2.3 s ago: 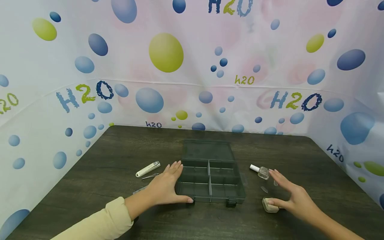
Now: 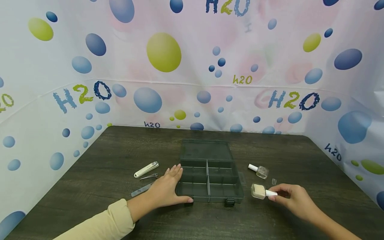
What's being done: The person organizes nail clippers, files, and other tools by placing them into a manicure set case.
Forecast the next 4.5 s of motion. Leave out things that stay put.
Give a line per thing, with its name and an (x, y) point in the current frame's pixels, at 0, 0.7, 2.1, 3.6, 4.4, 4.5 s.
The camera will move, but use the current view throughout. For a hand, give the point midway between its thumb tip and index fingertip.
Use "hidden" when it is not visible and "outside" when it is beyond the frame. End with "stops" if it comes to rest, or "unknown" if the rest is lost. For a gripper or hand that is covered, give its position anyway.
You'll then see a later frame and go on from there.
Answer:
beige nail polish bottle: (260, 192) (239, 172) (216, 169) stops
right hand: (269, 198) (247, 176) (222, 171) (255, 159) (264, 172) (264, 173)

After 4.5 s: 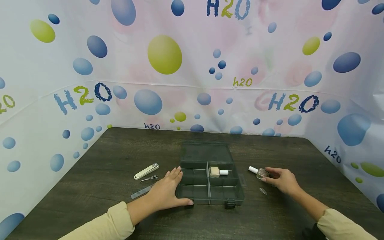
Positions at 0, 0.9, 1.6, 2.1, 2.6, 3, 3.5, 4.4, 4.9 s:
clear nail polish bottle: (260, 173) (258, 173) (259, 163) (246, 161) (231, 169) (226, 173) (223, 176) stops
right hand: (264, 175) (263, 176) (264, 165) (252, 162) (236, 169) (229, 172) (224, 174) (234, 164) (257, 180)

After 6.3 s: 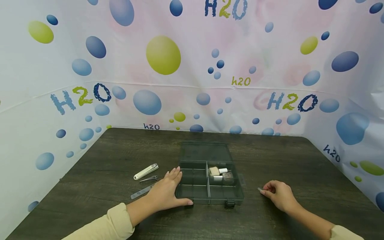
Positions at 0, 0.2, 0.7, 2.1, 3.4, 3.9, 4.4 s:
clear artificial nail tip: (260, 190) (260, 189) (252, 183) (215, 190) (217, 193) stops
right hand: (262, 194) (261, 193) (253, 185) (216, 193) (222, 182) (247, 169) (272, 175)

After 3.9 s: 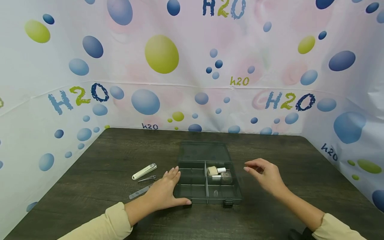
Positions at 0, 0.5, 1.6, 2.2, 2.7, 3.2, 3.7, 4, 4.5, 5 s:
clear artificial nail tip: (271, 182) (271, 182) (271, 181) (268, 181) (261, 177) (253, 172) (239, 176) (231, 182) (223, 189) (225, 194)
right hand: (245, 168) (271, 174) (273, 185) (271, 185) (263, 181) (255, 176) (242, 181) (234, 186) (224, 193) (223, 195)

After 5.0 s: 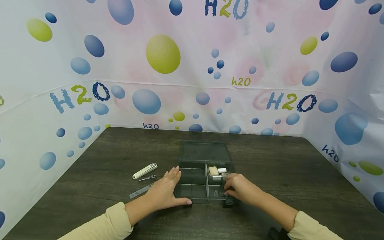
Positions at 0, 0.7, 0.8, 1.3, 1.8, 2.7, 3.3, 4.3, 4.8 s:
small metal manicure scissors: (148, 178) (148, 178) (148, 178) (148, 178) (148, 178) (148, 178) (149, 178) (163, 172) (178, 174)
right hand: (224, 195) (231, 174) (231, 177) (232, 183) stops

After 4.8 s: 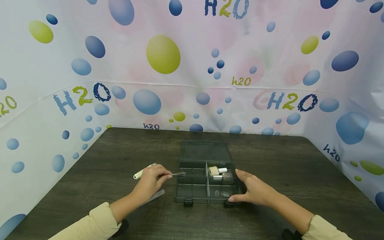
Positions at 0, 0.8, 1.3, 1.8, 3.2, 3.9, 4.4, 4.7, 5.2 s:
small metal manicure scissors: (178, 174) (195, 181) (196, 187) stops
left hand: (171, 178) (189, 183) (190, 188) (187, 188) (160, 170) (143, 177) (139, 178) (137, 179) (136, 176)

